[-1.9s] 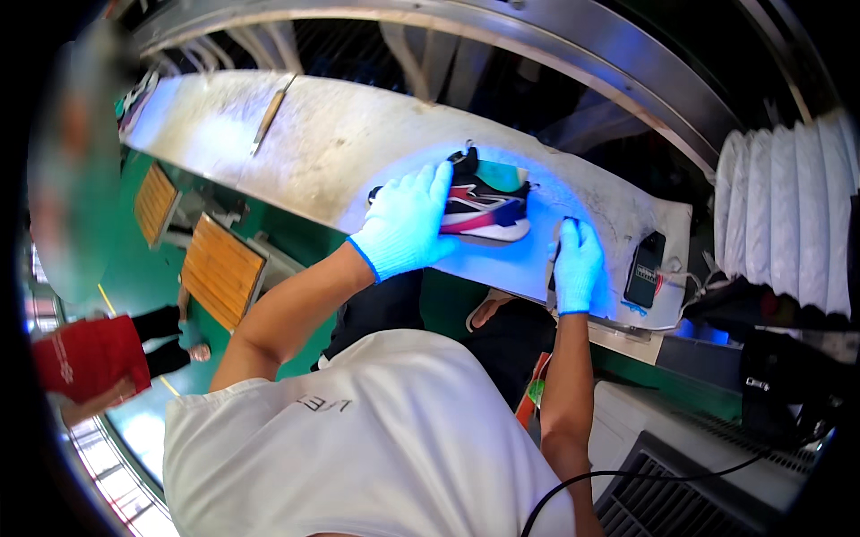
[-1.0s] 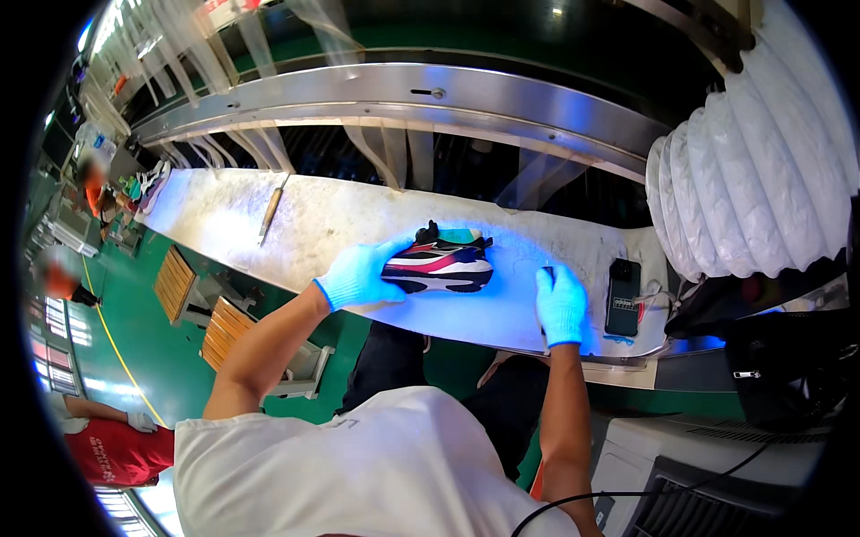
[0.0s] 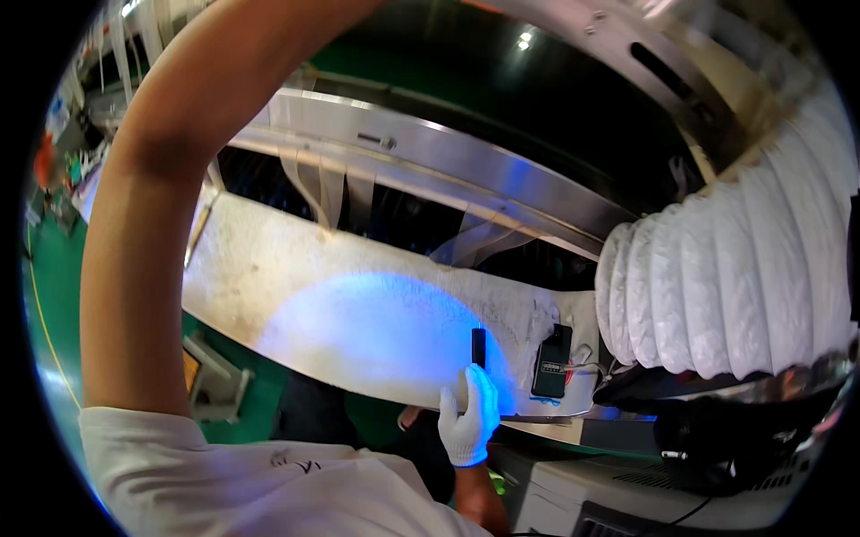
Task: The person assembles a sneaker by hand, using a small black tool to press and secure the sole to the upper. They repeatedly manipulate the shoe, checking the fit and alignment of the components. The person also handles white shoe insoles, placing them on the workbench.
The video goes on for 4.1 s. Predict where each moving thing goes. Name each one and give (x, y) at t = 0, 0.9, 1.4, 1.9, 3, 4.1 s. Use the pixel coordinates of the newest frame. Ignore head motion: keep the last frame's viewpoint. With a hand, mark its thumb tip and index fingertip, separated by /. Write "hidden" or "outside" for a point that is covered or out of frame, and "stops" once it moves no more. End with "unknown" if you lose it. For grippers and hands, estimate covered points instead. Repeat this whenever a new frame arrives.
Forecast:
left hand: outside (677, 205)/(670, 194) (539, 244)/(560, 212) (426, 217)/(411, 192) (527, 250)/(524, 247) (692, 227)/(690, 218)
right hand: (450, 391)/(475, 372) (468, 393)/(490, 378) (441, 411)/(458, 395) (445, 417)/(461, 402) (484, 420)/(498, 406) (485, 372)/(493, 363)

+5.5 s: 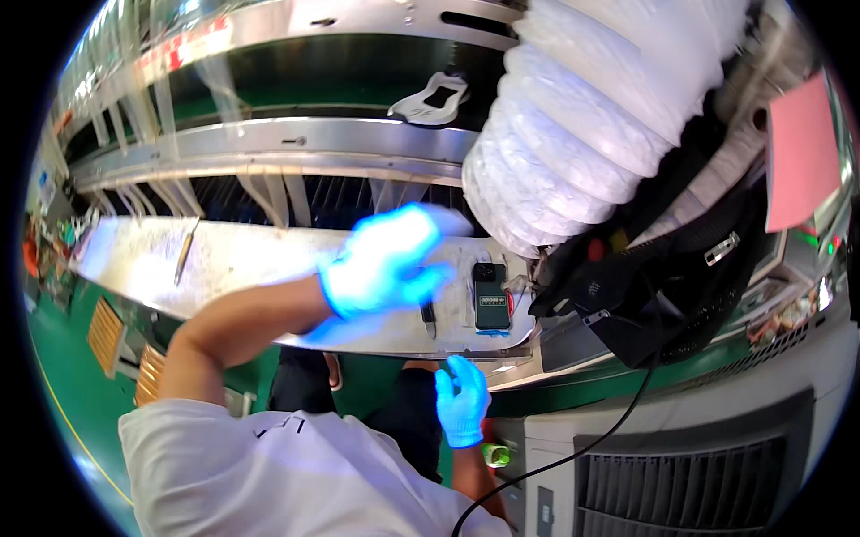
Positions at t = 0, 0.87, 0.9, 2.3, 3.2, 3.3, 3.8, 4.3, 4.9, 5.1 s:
black and red sneaker upper on teal last: hidden (321, 293) (321, 293) (324, 325) (306, 322) (307, 321) (329, 312) (343, 320) (331, 334) (334, 333)
white sole with black insert: (430, 102) (430, 102) (430, 102) (382, 297) (373, 322) (373, 322) (359, 368) (352, 364) (333, 377) (336, 376)
left hand: (432, 242)/(450, 196) (606, 239)/(598, 239) (605, 240)/(599, 239) (319, 378)/(335, 369) (301, 370)/(312, 355) (301, 363)/(312, 349) (324, 329)/(326, 288) (331, 351)/(329, 331) (327, 386)/(313, 368) (330, 382)/(313, 369)
right hand: (437, 369)/(449, 358) (421, 406)/(425, 394) (420, 406)/(424, 395) (375, 362)/(371, 353) (371, 375)/(382, 351) (371, 371)/(382, 348) (352, 377)/(360, 356) (352, 360)/(358, 341) (331, 383)/(340, 364) (334, 381)/(343, 364)

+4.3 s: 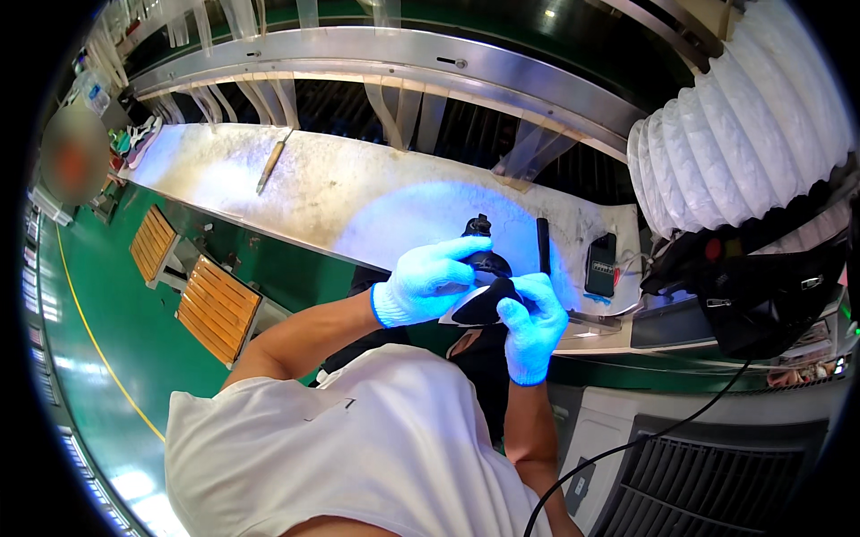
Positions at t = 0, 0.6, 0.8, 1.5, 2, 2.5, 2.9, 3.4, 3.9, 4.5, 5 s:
black and red sneaker upper on teal last: (484, 258) (474, 270) (476, 270) (476, 266) (468, 270) (458, 270) (454, 271) (454, 260) (448, 251) (384, 242) (375, 246)
white sole with black insert: (484, 305) (468, 313) (471, 312) (474, 308) (464, 311) (454, 315) (450, 321) (448, 303) (436, 280) (365, 273) (355, 274)
left hand: (470, 288)/(479, 267) (472, 324)/(458, 303) (476, 321)/(458, 303) (481, 310)/(471, 292) (455, 310)/(451, 280) (441, 319)/(458, 274) (436, 315)/(452, 283) (438, 298)/(447, 257) (413, 281)/(430, 244) (348, 263)/(356, 230) (322, 263)/(335, 230)
right hand: (497, 301)/(508, 283) (472, 321)/(489, 303) (475, 320)/(492, 303) (485, 315)/(499, 303) (460, 319)/(509, 283) (441, 321)/(490, 281) (429, 322)/(479, 281) (419, 303)/(483, 252) (416, 279)/(469, 237) (343, 274)/(385, 223) (336, 285)/(377, 234)

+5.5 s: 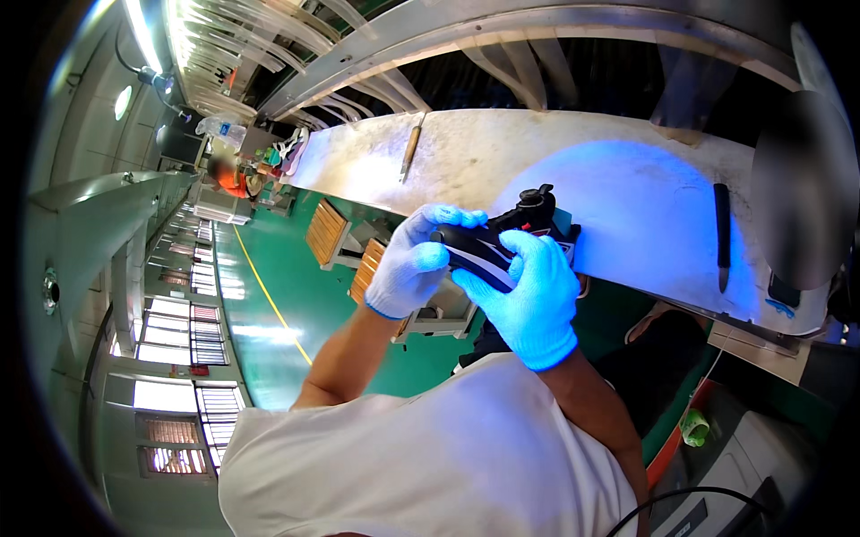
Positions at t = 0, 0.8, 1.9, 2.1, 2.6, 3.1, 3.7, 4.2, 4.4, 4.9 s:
black and red sneaker upper on teal last: (508, 235) (515, 238) (514, 227) (513, 227) (506, 224) (509, 223) (507, 221) (509, 218) (511, 223) (533, 264)
white sole with black insert: (480, 270) (493, 283) (493, 261) (494, 259) (486, 255) (490, 264) (489, 254) (483, 254) (477, 259) (521, 291)
left hand: (440, 265)/(460, 223) (471, 279)/(476, 236) (478, 264)/(476, 222) (475, 269)/(476, 225) (463, 264)/(466, 220) (473, 266)/(471, 223) (465, 262)/(464, 220) (498, 258)/(482, 222) (505, 258)/(480, 230) (510, 316)/(519, 239)
right hand: (459, 280)/(505, 236) (477, 299)/(519, 261) (482, 287)/(529, 238) (487, 280)/(529, 237) (486, 274)/(522, 233) (481, 293)/(519, 282) (492, 274)/(525, 239) (481, 268)/(513, 231) (478, 272)/(510, 232) (526, 318)/(578, 271)

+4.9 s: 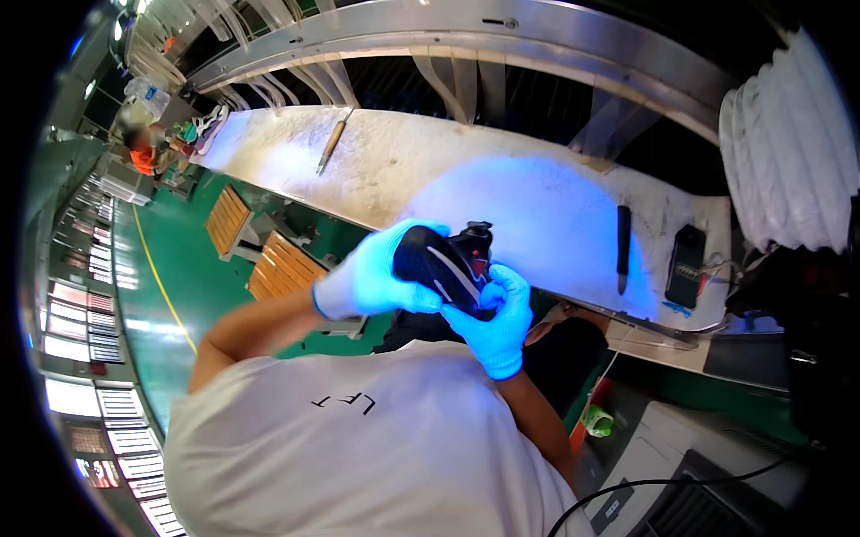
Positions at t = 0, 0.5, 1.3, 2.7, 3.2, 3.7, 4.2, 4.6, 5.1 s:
black and red sneaker upper on teal last: (454, 260) (495, 267) (446, 272) (493, 286) (505, 298) (504, 305) (499, 290) (476, 281) (470, 280)
white sole with black insert: (441, 285) (479, 292) (427, 308) (487, 358) (502, 363) (492, 357) (481, 338) (442, 324) (436, 325)
left hand: (435, 305)/(444, 235) (487, 327)/(467, 291) (440, 344)/(428, 301) (494, 358)/(492, 335) (511, 377)/(501, 340) (507, 387)/(496, 338) (507, 377)/(486, 320) (459, 358)/(441, 298) (457, 353)/(439, 299)
right hand: (442, 311)/(493, 270) (486, 315)/(536, 281) (411, 326)/(441, 261) (473, 374)/(516, 335) (488, 378)/(538, 341) (495, 373)/(522, 340) (509, 377)/(518, 318) (418, 359)/(463, 279) (405, 364)/(439, 281)

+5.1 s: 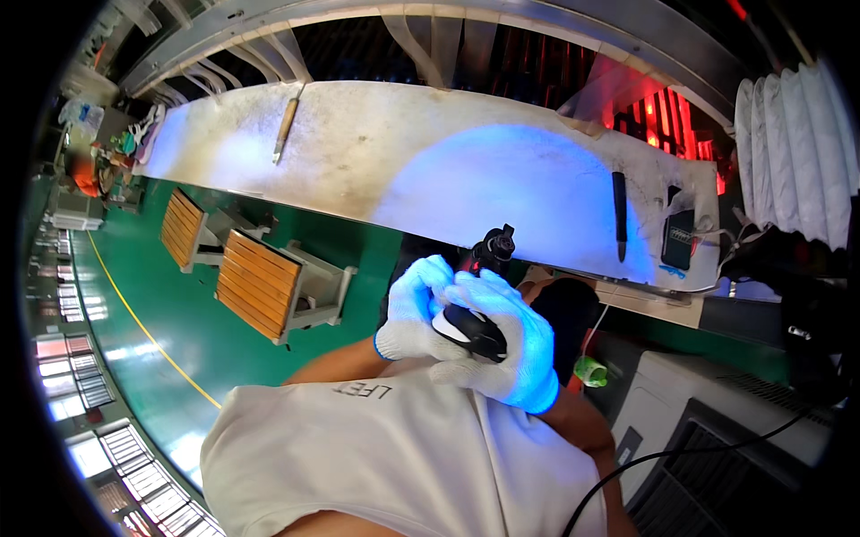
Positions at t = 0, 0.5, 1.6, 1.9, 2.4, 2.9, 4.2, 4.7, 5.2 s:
black and red sneaker upper on teal last: (481, 275) (501, 233) (484, 227) (468, 226) (477, 231) (554, 203) (564, 183) (511, 279) (498, 291)
white sole with black insert: (453, 330) (548, 264) (517, 267) (511, 266) (476, 267) (588, 218) (580, 221) (505, 327) (491, 335)
left hand: (476, 351)/(444, 296) (560, 278)/(539, 241) (514, 272)/(494, 247) (515, 261)/(500, 246) (437, 232)/(450, 189) (529, 247)/(544, 180) (546, 200)/(584, 132) (501, 340)/(489, 267) (479, 350)/(472, 304)
right hand: (431, 380)/(457, 289) (561, 271)/(554, 238) (519, 268)/(533, 230) (519, 225)/(525, 232) (545, 219)/(549, 214) (629, 195)/(602, 163) (592, 191)/(605, 145) (503, 354)/(532, 308) (485, 350)/(510, 307)

